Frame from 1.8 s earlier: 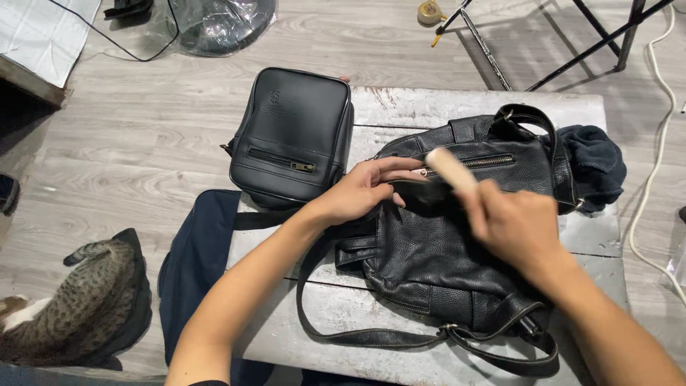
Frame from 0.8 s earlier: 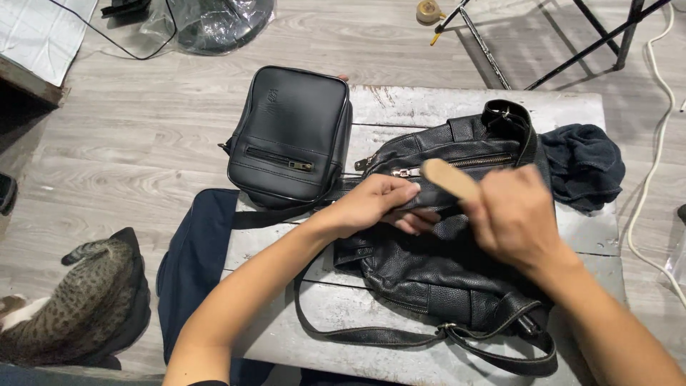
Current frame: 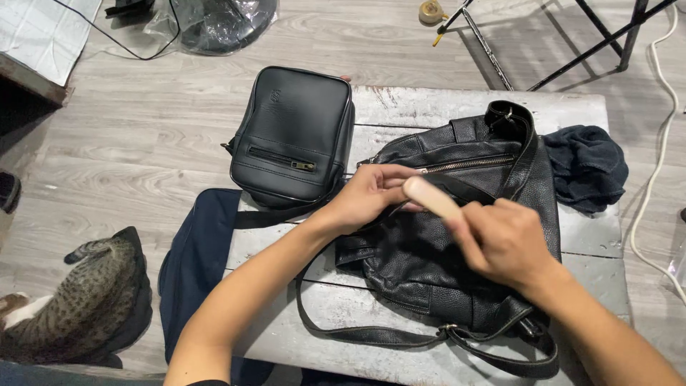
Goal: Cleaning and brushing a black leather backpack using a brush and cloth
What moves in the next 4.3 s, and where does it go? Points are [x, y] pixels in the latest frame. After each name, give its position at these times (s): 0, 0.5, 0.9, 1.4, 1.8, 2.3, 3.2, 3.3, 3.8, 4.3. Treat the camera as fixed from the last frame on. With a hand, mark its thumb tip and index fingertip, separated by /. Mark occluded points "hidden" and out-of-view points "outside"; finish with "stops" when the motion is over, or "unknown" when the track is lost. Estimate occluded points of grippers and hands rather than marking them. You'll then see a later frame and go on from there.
wooden-handled brush: [437, 202] [449, 181] [442, 185] [453, 176] [443, 182] [425, 203] [423, 206] [441, 186] [434, 197] [466, 185]
left hand: [414, 191]/[421, 174] [415, 192]/[425, 163] [403, 221]/[425, 166] [413, 200]/[429, 157] [407, 206]/[425, 155] [411, 202]/[427, 165] [399, 206]/[419, 152] [398, 206]/[418, 150] [391, 208]/[421, 155] [395, 206]/[406, 191]
right hand: [454, 220]/[468, 232] [461, 201]/[479, 217] [456, 205]/[478, 219] [462, 200]/[481, 216] [453, 206]/[475, 222] [442, 218]/[459, 232] [441, 222]/[454, 231] [457, 206]/[473, 217] [451, 214]/[471, 224] [467, 220]/[487, 212]

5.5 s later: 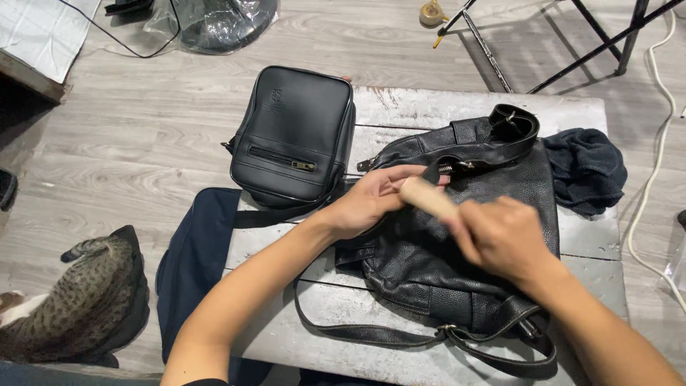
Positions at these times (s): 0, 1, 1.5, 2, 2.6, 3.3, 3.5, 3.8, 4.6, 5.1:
wooden-handled brush: [433, 200] [425, 213] [444, 188] [418, 219] [424, 217] [449, 190] [443, 193] [436, 201] [496, 176] [486, 178]
left hand: [412, 201]/[429, 168] [394, 202]/[433, 174] [395, 213]/[429, 170] [414, 194]/[436, 171] [417, 183]/[429, 176] [418, 187]/[431, 184] [418, 183]/[431, 182] [413, 183]/[431, 184] [429, 208]/[441, 194] [430, 264]/[422, 265]
right hand: [450, 217]/[471, 230] [443, 223]/[455, 229] [460, 208]/[476, 216] [440, 228]/[452, 235] [444, 224]/[461, 234] [461, 205]/[479, 218] [456, 208]/[474, 223] [451, 217]/[465, 227] [474, 198]/[501, 190] [495, 192]/[501, 190]

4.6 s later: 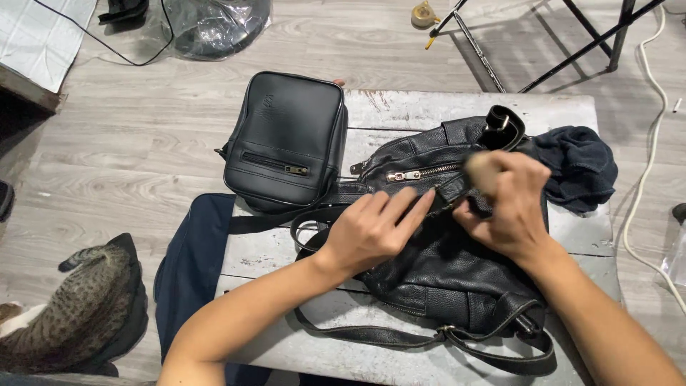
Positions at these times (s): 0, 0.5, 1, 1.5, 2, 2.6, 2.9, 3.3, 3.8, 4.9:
wooden-handled brush: [485, 175] [477, 177] [458, 188] [449, 181] [475, 155] [490, 142] [488, 144] [449, 178] [457, 166] [464, 159]
left hand: [418, 208]/[429, 194] [420, 264]/[414, 265] [456, 227]/[445, 199] [425, 186]/[434, 179] [417, 183]/[431, 174] [403, 179]/[416, 179] [396, 183]/[415, 177] [401, 194]/[416, 187] [413, 193]/[430, 178] [405, 193]/[423, 186]
right hand: [464, 197]/[490, 188] [484, 191]/[490, 189] [473, 197]/[473, 195] [463, 197]/[477, 204] [480, 180]/[490, 192] [490, 165]/[504, 178] [485, 172]/[501, 185] [455, 202]/[470, 206] [471, 190]/[486, 203] [477, 182]/[495, 195]

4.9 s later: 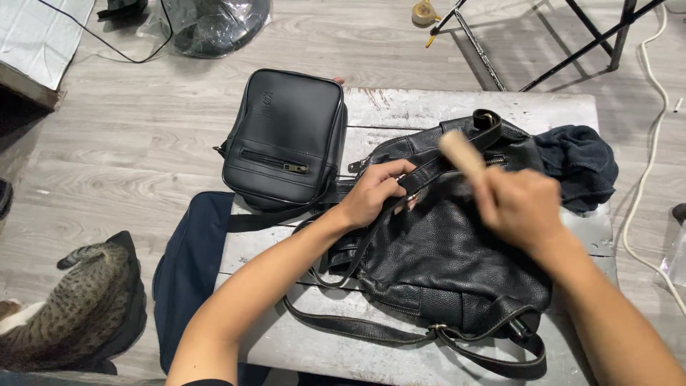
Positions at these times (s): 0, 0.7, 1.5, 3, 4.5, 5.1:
wooden-handled brush: [465, 158] [462, 178] [430, 221] stops
dark navy cloth: [578, 166] [578, 166] [578, 166] [432, 182] [487, 140] [469, 167]
left hand: [405, 191]/[423, 184] [393, 171]/[408, 171] [426, 185]/[428, 165] [424, 202]/[436, 164] [422, 200]/[441, 162] [405, 202]/[437, 171]
right hand: [478, 181]/[496, 194] [476, 201]/[496, 212] [552, 153]/[586, 135] [453, 213]/[436, 205] [495, 162]/[484, 141] [470, 191]/[459, 174]

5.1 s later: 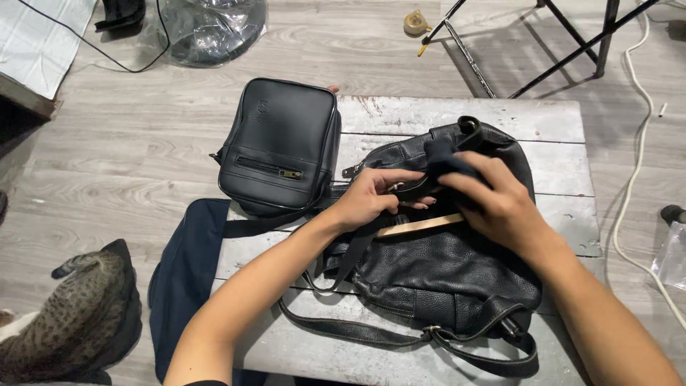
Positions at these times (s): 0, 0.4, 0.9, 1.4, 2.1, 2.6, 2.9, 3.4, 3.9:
dark navy cloth: [456, 172] [468, 146] [501, 139] [534, 130] [516, 154] [478, 178] [483, 178] [480, 178] [472, 182]
left hand: [396, 207]/[426, 176] [401, 201]/[429, 176] [387, 178]/[409, 172] [392, 188]/[386, 184] [433, 131]/[392, 146] [428, 84]/[432, 76] [464, 143]/[498, 90] [494, 103]/[491, 107] [444, 102]/[425, 122]
right hand: [457, 195]/[446, 179] [474, 181]/[459, 164] [502, 157]/[499, 141] [535, 136]/[544, 122] [518, 160]/[520, 146] [484, 181]/[480, 149] [486, 181]/[483, 151] [481, 184]/[480, 157] [478, 185]/[477, 152]

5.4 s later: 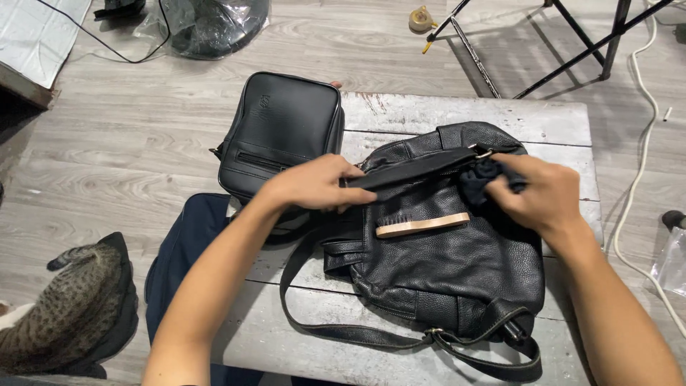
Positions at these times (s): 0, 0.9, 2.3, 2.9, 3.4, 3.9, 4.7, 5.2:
wooden-handled brush: [422, 224] [422, 224] [431, 186] [434, 184] [416, 200] [460, 157] [482, 163] [459, 176]
dark navy cloth: [488, 180] [545, 160] stops
left hand: [374, 199]/[352, 205] [386, 195]/[375, 201] [406, 215]/[413, 157] [395, 224]/[410, 162] [401, 227]/[418, 163] [401, 229]/[423, 168] [396, 223]/[426, 176] [398, 224]/[418, 166]
right hand: [499, 177]/[495, 154] [510, 154]/[516, 144] [448, 211]/[446, 207] [452, 206]/[450, 205] [438, 218]/[440, 219] [474, 180]/[473, 179] [494, 180]/[495, 186] [473, 197]/[477, 205]

